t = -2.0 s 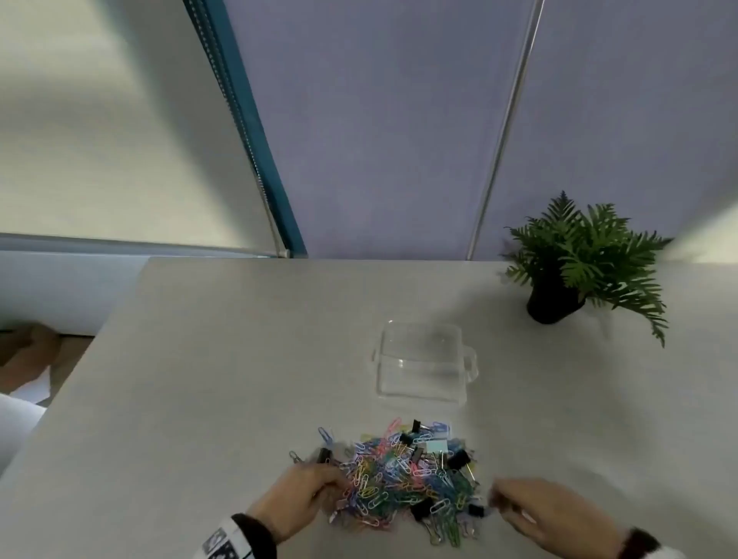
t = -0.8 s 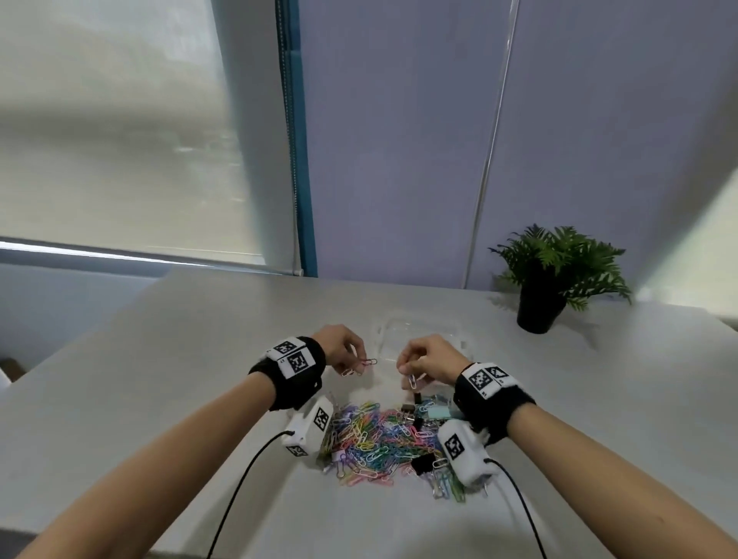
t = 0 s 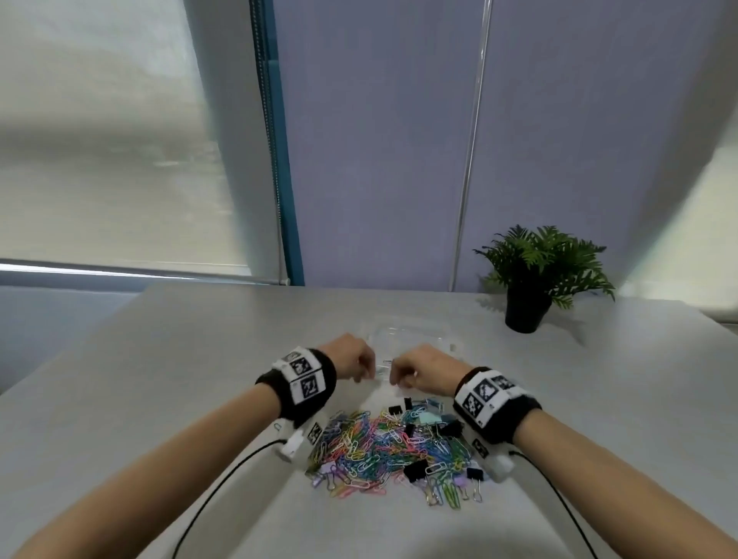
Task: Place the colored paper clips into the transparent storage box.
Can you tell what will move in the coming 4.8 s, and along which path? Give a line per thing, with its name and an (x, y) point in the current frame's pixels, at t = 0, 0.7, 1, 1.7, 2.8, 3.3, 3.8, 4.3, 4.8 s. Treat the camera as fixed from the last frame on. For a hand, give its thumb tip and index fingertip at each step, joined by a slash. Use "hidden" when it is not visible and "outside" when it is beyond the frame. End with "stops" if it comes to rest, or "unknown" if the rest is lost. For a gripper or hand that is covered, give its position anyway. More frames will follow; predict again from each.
dark paper clip: hidden hidden (391, 385) (414, 336) hidden hidden hidden hidden hidden
yellow paper clip: hidden hidden hidden hidden hidden (368, 384) (392, 338) hidden hidden
dark and green paper clips: hidden hidden hidden hidden hidden (386, 393) (423, 348) (411, 326) hidden
left hand: (363, 370)/(371, 371) (354, 408)/(362, 406) (363, 385)/(369, 385) (368, 334)/(383, 333) (357, 415)/(359, 400) (362, 391)/(367, 385) (382, 345)/(384, 338) (368, 332)/(377, 329) (297, 439)/(314, 442)
right hand: (402, 380)/(393, 380) (387, 410)/(382, 405) (404, 390)/(402, 385) (426, 335)/(422, 331) (378, 423)/(371, 406) (398, 392)/(388, 383) (432, 352)/(432, 340) (419, 323)/(411, 319) (352, 416)/(342, 418)

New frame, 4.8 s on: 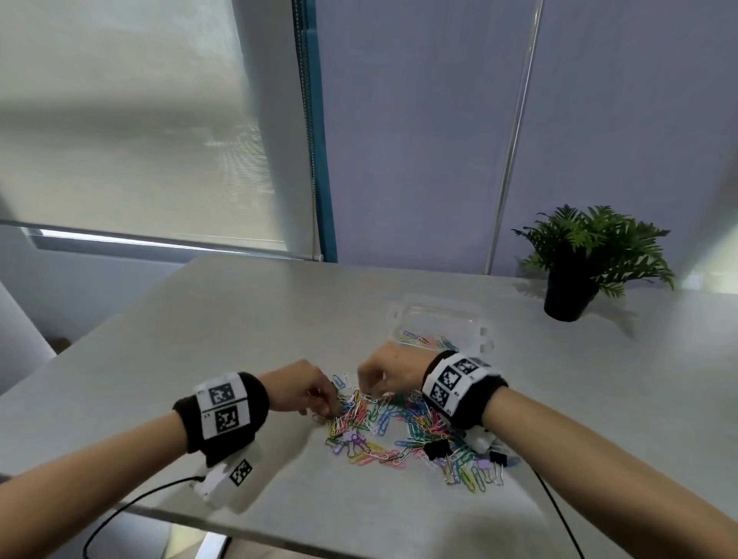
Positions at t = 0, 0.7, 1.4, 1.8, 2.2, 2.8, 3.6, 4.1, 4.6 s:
left hand: (321, 406)/(337, 411) (334, 402)/(345, 391) (405, 304)/(408, 299) (368, 352)/(377, 355) (347, 410)/(358, 389) (343, 396)/(344, 392) (359, 406)/(362, 394) (364, 326)/(370, 320) (422, 309)/(427, 309)
right hand: (375, 389)/(366, 390) (384, 388)/(383, 390) (446, 324)/(435, 327) (409, 368)/(399, 363) (371, 407)/(365, 385) (379, 374)/(376, 369) (409, 341)/(402, 338) (373, 418)/(364, 390) (377, 402)/(370, 399)

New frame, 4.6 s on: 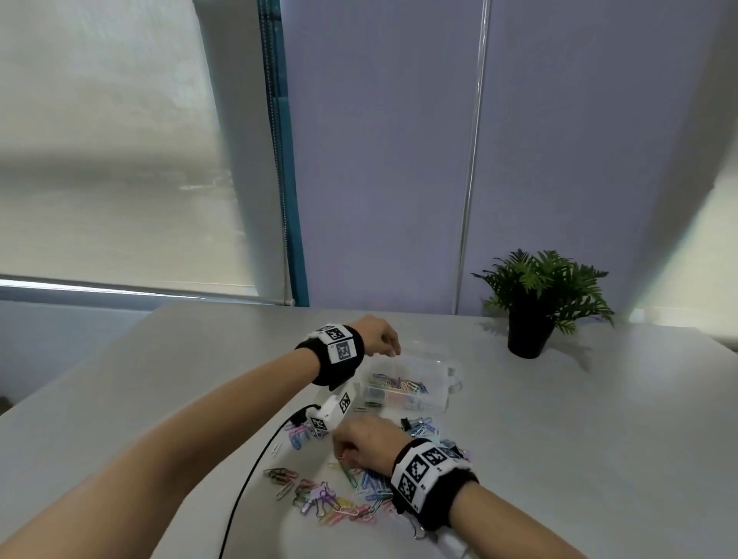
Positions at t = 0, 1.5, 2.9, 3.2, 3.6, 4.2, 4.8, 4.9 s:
left hand: (390, 353)/(396, 352) (284, 466)/(286, 452) (394, 345)/(388, 356) (327, 386)/(332, 382) (291, 445)/(303, 424) (297, 443)/(294, 428) (291, 388)/(297, 390) (304, 379)/(310, 379)
right hand: (347, 453)/(340, 450) (348, 480)/(335, 447) (434, 359)/(433, 350) (406, 345)/(403, 346) (340, 422)/(324, 407) (337, 425)/(332, 421) (350, 407)/(343, 403) (354, 411)/(348, 406)

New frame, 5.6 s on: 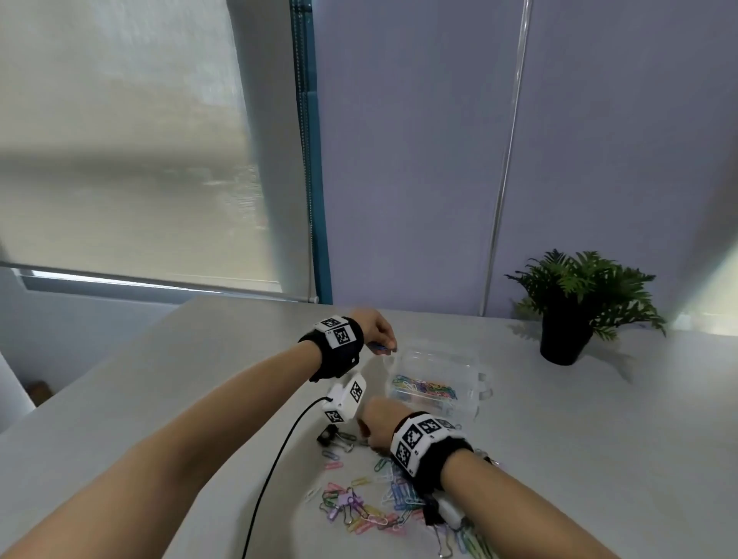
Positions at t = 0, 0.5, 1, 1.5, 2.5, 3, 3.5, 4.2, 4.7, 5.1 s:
left hand: (392, 346)/(393, 346) (383, 346)/(391, 344) (332, 391)/(341, 392) (354, 432)/(356, 404) (337, 444)/(347, 448) (328, 466)/(340, 467) (334, 486)/(338, 474) (378, 350)/(381, 352) (406, 357)/(424, 352) (400, 484)/(426, 470)
right hand: (371, 430)/(366, 427) (425, 400)/(422, 397) (423, 362)/(411, 356) (393, 415)/(386, 413) (389, 414)/(383, 412) (431, 362)/(423, 357) (370, 452)/(366, 428) (400, 414)/(389, 407) (441, 370)/(435, 363) (460, 509)/(424, 448)

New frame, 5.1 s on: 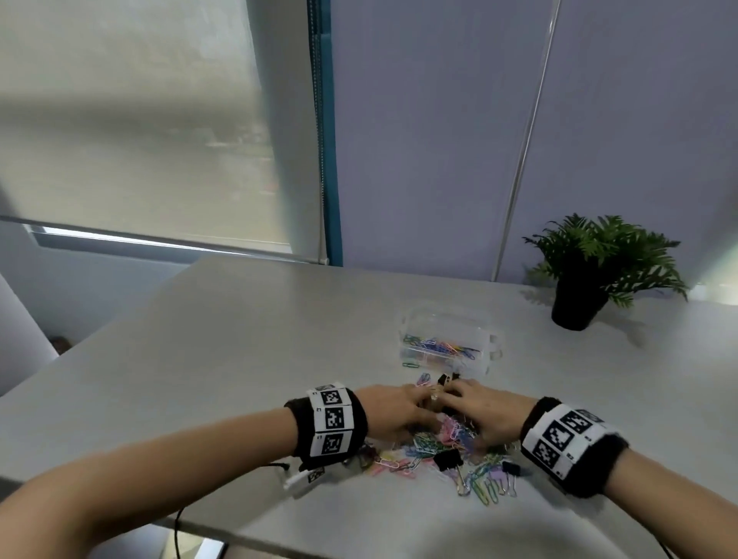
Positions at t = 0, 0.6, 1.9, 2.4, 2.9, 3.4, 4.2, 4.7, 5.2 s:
pink and white paper clips: hidden hidden hidden hidden hidden hidden (431, 383) (463, 331) hidden
left hand: (411, 434)/(436, 422) (383, 380)/(383, 379) (435, 327)/(435, 322) (349, 377)/(357, 376) (334, 451)/(341, 421) (343, 432)/(346, 420) (363, 364)/(372, 365) (418, 314)/(428, 315) (334, 436)/(322, 417)
right hand: (468, 457)/(434, 403) (423, 418)/(411, 400) (464, 320)/(464, 316) (428, 352)/(423, 335) (389, 473)/(375, 426) (411, 429)/(403, 430) (433, 381)/(430, 374) (461, 319)/(456, 316) (404, 411)/(388, 400)

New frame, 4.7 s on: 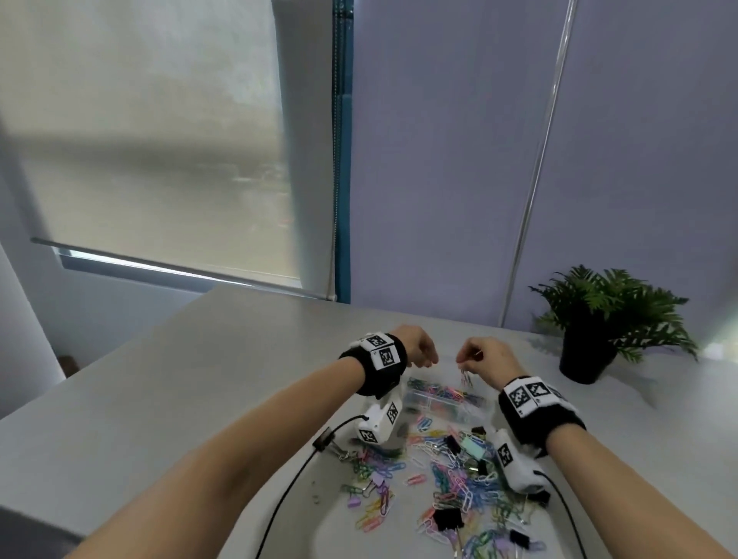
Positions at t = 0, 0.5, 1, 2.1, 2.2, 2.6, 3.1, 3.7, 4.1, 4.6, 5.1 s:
light-colored paper clips: hidden hidden hidden (383, 412) (397, 407) hidden hidden hidden hidden hidden hidden
left hand: (422, 358)/(431, 360) (329, 483)/(318, 461) (370, 474)/(374, 440) (373, 416)/(383, 420) (384, 407)/(393, 409) (434, 368)/(450, 362) (391, 428)/(397, 428) (390, 442)/(402, 448) (395, 433)/(406, 441) (406, 445)/(414, 445) (398, 403)/(404, 404)
right hand: (465, 365)/(459, 363) (403, 460)/(387, 447) (400, 476)/(394, 444) (438, 432)/(426, 433) (446, 431)/(437, 429) (460, 377)/(456, 369) (414, 481)/(416, 448) (438, 453)/(433, 447) (452, 413)/(450, 407) (443, 378)/(445, 364) (421, 482)/(419, 453)

